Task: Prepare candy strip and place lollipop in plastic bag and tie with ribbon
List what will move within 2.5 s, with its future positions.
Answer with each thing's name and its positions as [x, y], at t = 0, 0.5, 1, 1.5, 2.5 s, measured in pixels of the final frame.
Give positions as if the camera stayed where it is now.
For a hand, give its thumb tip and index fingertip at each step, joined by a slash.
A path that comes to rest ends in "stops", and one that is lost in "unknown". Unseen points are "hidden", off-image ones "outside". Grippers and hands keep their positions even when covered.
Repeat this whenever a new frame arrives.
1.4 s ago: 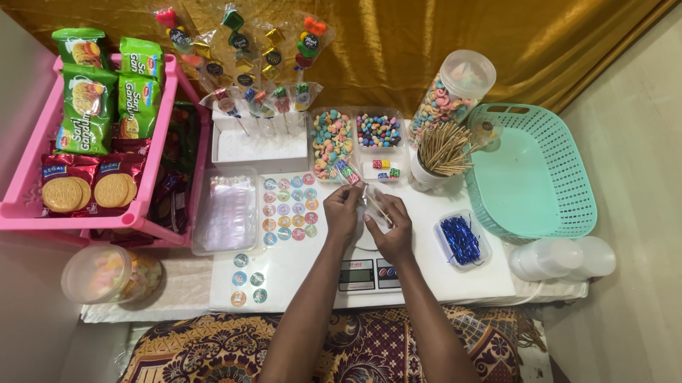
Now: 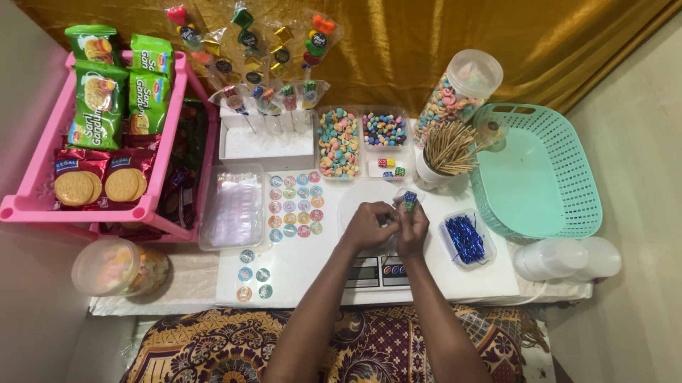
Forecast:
dice lollipop in clear plastic bag: [409, 203] [395, 202] [388, 202] [385, 210] [385, 210]
left hand: [404, 223]/[398, 222] [385, 200]/[385, 205] [379, 208]/[375, 212] [368, 225]/[364, 214] [256, 271]/[265, 265]
right hand: [402, 206]/[392, 203] [403, 202]/[416, 185] [398, 207]/[405, 189] [398, 207]/[401, 202] [402, 207]/[403, 203]

